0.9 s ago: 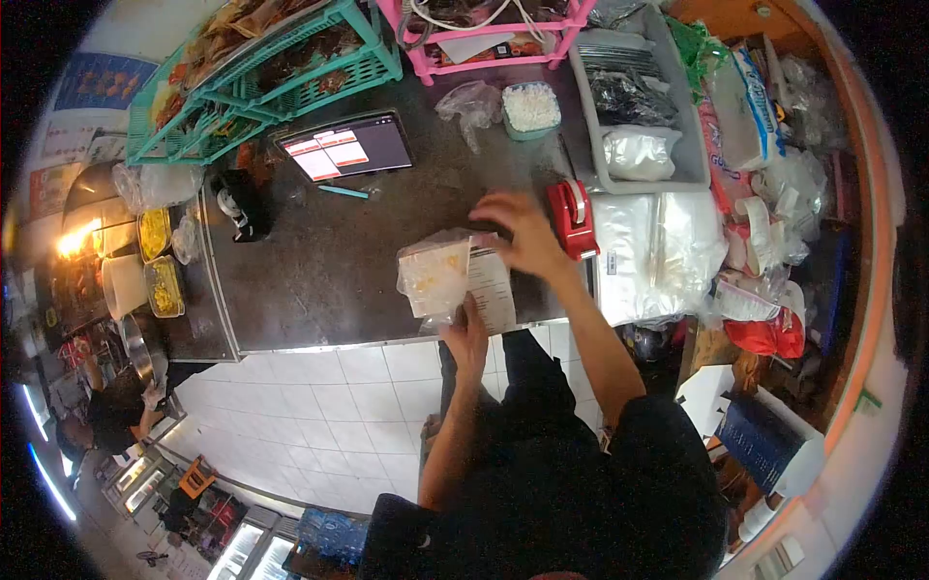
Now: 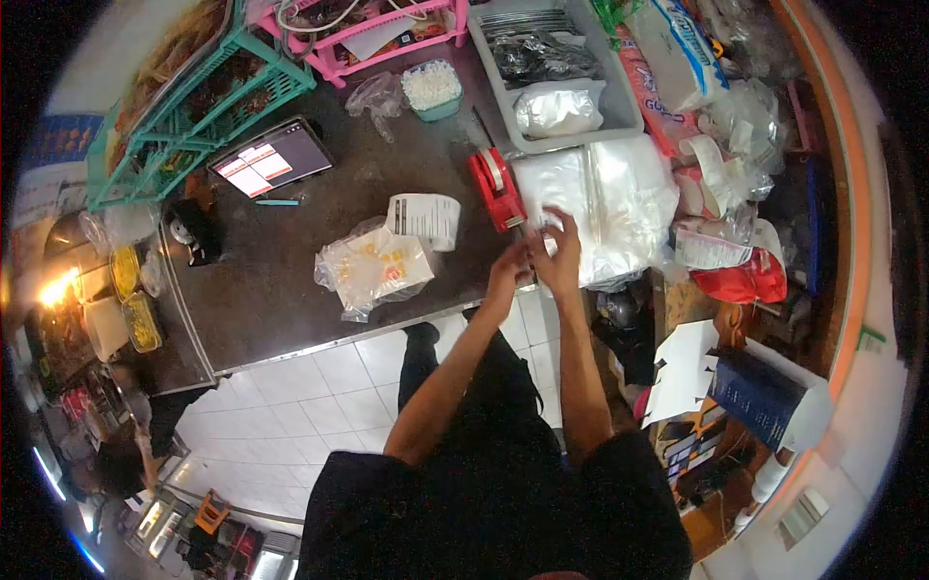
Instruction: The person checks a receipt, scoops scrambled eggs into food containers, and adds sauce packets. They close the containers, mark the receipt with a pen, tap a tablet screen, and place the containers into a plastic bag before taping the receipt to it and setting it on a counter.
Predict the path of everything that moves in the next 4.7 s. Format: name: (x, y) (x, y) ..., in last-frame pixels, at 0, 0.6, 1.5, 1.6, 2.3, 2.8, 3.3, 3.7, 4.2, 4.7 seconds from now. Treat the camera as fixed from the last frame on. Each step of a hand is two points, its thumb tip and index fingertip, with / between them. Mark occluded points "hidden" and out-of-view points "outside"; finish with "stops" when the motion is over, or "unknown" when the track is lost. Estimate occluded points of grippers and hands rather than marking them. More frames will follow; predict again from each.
food boxes in a clear plastic bag: (376, 270) (376, 270) (376, 270) (376, 270) (376, 270) (376, 270) (376, 270) (376, 270) (376, 270) (356, 269)
white printed receipt: (424, 219) (424, 219) (373, 204) (380, 203) (414, 256) (412, 247) (412, 247) (412, 247) (412, 247) (418, 259)
strip of clear tape: (528, 235) (539, 264) hidden hidden (324, 437) (450, 316) (448, 276) (453, 271) (444, 276) (412, 267)
left hand: (518, 251)/(531, 243) (515, 237)/(518, 244) (352, 415)/(360, 393) (340, 421)/(347, 400) (317, 428)/(333, 409) (412, 313)/(436, 290) (410, 271)/(429, 267) (407, 267)/(425, 265) (389, 276)/(403, 263) (384, 290)/(376, 284)
right hand: (532, 232)/(538, 234) (569, 289)/(571, 288) (374, 181)/(390, 191) (376, 182)/(391, 185) (429, 300)/(434, 277) (432, 317)/(435, 272) (478, 263)/(464, 246) (460, 275)/(457, 264) (471, 262)/(472, 263) (437, 248)/(435, 245)

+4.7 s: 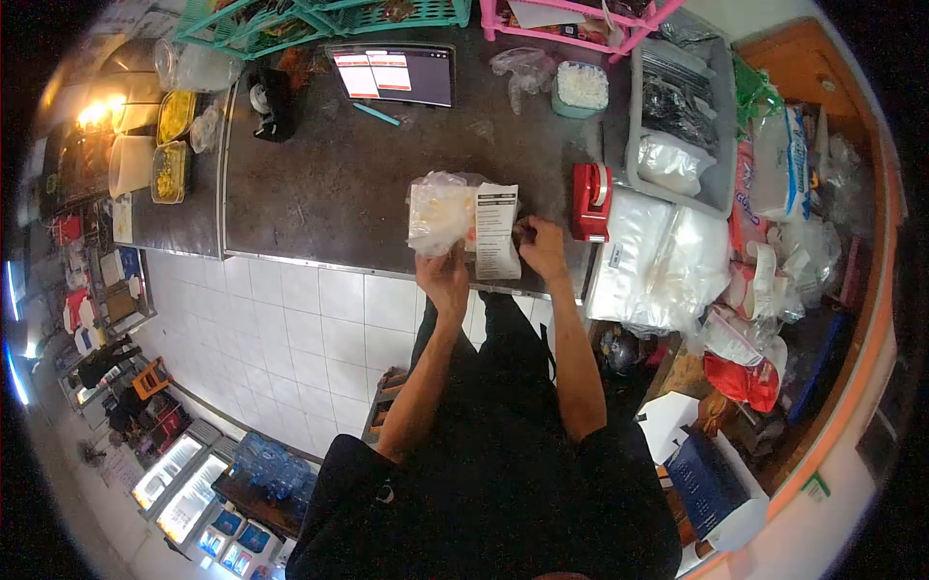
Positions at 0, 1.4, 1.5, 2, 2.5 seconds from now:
food boxes in a clear plastic bag: (444, 215) (440, 443) (482, 430) (690, 437) (839, 463)
white printed receipt: (496, 231) (537, 454) (550, 445) (661, 453) (826, 467)
left hand: (462, 246)/(455, 237) (456, 394)/(508, 399) (497, 388)/(533, 395) (703, 380)/(700, 372) (851, 429)/(847, 421)
right hand: (520, 230)/(520, 226) (584, 531)/(607, 489) (650, 440)/(672, 408) (691, 474)/(698, 448) (821, 494)/(830, 481)

